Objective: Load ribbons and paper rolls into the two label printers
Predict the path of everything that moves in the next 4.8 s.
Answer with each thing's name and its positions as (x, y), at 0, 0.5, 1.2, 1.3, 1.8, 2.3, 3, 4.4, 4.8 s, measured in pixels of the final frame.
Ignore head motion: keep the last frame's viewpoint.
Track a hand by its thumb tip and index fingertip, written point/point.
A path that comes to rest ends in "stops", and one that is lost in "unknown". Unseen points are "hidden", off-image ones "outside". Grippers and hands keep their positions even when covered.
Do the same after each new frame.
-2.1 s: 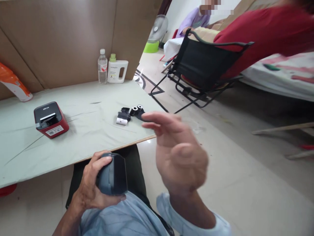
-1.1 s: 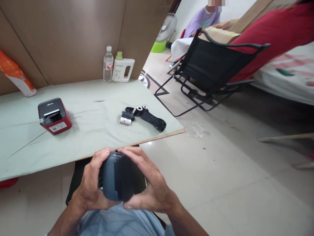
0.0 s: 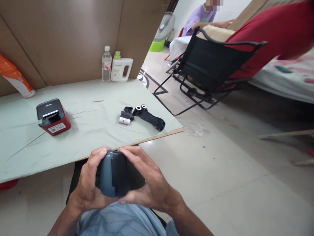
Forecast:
dark blue portable label printer: (116, 174) (105, 150) (104, 145) (105, 147) (103, 138) (100, 129) stops
left hand: (125, 196)/(106, 151) (110, 173)/(97, 129) (105, 160)/(98, 131) (105, 159)/(100, 132) (101, 143)/(95, 123) (97, 124)/(93, 116) (94, 132)/(93, 124) (89, 128)/(93, 125) (89, 131)/(95, 128)
right hand: (116, 200)/(119, 149) (117, 151)/(106, 141) (113, 151)/(110, 139) (112, 153)/(110, 139) (105, 148)/(108, 130) (100, 138)/(103, 124) (101, 136)/(104, 121) stops

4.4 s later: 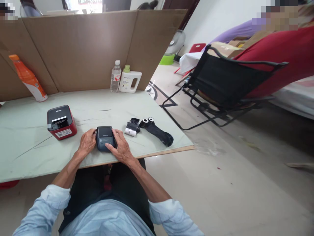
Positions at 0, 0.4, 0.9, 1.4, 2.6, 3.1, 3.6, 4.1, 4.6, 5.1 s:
dark blue portable label printer: (105, 138) (102, 138) (102, 140) (104, 139) (111, 139) (112, 136) stops
left hand: (95, 134)/(99, 132) (95, 138)/(100, 135) (95, 136)/(97, 138) (96, 136)/(96, 136) (99, 137)/(102, 126) (102, 133)/(104, 125) (101, 123)/(103, 122) (102, 121)/(103, 122) (101, 118)/(102, 122) (102, 117)/(100, 121)

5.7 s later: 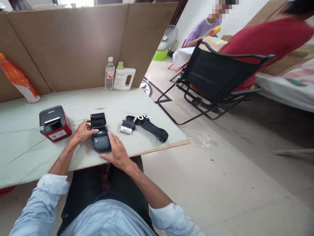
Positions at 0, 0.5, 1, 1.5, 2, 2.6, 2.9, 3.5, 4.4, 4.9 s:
dark blue portable label printer: (101, 137) (96, 122) (95, 121) stops
white paper roll with black end: (127, 128) (127, 128) (125, 128) (123, 128) (121, 125) (110, 125) (108, 129) (108, 141) (115, 137) (119, 132)
left hand: (99, 131)/(93, 123) (93, 117)/(88, 111) (92, 117)/(85, 110) (91, 119)/(83, 111) (99, 126)/(96, 115) (107, 130)/(109, 123) (102, 132)/(106, 130) (110, 147)/(105, 148) (112, 135)/(115, 134) (116, 122)/(120, 119)
right hand: (100, 154)/(106, 130) (94, 136)/(99, 116) (109, 127)/(107, 117) (124, 123)/(124, 124) (121, 119)/(125, 121) (112, 126)/(113, 121) (117, 129)/(117, 124) (109, 148)/(109, 139) (124, 125)/(125, 122) (146, 111)/(140, 121)

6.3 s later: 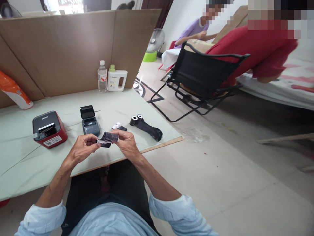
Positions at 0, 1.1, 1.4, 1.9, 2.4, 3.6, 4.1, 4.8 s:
paper roll with dark printed strip: (107, 139) (91, 122) (92, 123) (90, 128) (89, 129) hidden hidden hidden
left hand: (101, 145)/(100, 144) (87, 125)/(89, 122) (86, 125)/(91, 122) (84, 126)/(90, 126) (83, 117)/(82, 109) (89, 140)/(88, 124) stops
right hand: (107, 136)/(109, 139) (96, 122)/(92, 123) (96, 124)/(92, 124) (96, 127)/(91, 126) (95, 133)/(90, 130) (94, 139)/(93, 125) (93, 139)/(92, 124) (92, 138)/(92, 122)

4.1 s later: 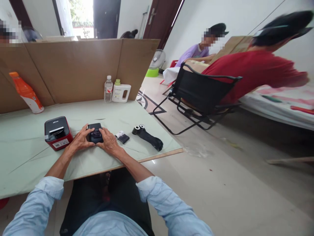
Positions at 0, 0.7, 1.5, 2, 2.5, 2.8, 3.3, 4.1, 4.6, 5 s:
dark blue portable label printer: (95, 133) (95, 133) (109, 121) (116, 118) stops
red and black label printer: (58, 133) (58, 133) (58, 133) (58, 133) (58, 133) (58, 133) (58, 133) (88, 136) stops
left hand: (93, 145)/(93, 129) (94, 145)/(93, 127) (108, 131)/(107, 114) (114, 128)/(113, 112) (103, 138)/(104, 128) (100, 151)/(101, 141) (57, 152)/(46, 142) (89, 148)/(82, 135) (82, 146)/(81, 138) (83, 146)/(81, 138)
right hand: (98, 144)/(97, 129) (97, 143)/(98, 128) (111, 130)/(111, 116) (118, 126)/(119, 116) (118, 133)/(119, 128) (118, 136)/(120, 129) (87, 149)/(86, 137) (94, 147)/(95, 135) (94, 147)/(98, 131) (92, 144)/(96, 127)

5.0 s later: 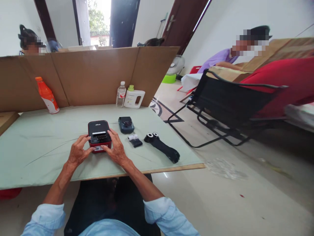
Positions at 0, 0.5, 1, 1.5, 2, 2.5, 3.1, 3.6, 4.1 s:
black ribbon roll with white core: hidden (100, 138) (100, 137) (98, 127) (129, 111) (178, 109) (172, 131) (166, 137) (166, 137)
left hand: (94, 147)/(92, 139) (95, 146)/(92, 140) (93, 143)/(92, 135) (94, 134)/(95, 126) (121, 128)/(122, 125) (162, 129)/(159, 125) (157, 122)/(155, 124) (150, 132)/(154, 126) (147, 131)/(155, 124)
right hand: (102, 145)/(107, 130) (101, 145)/(107, 128) (101, 144)/(102, 131) (100, 125)/(98, 127) (134, 99)/(134, 106) (192, 90)/(186, 96) (189, 139)/(188, 140) (178, 147)/(171, 145) (173, 148)/(169, 146)

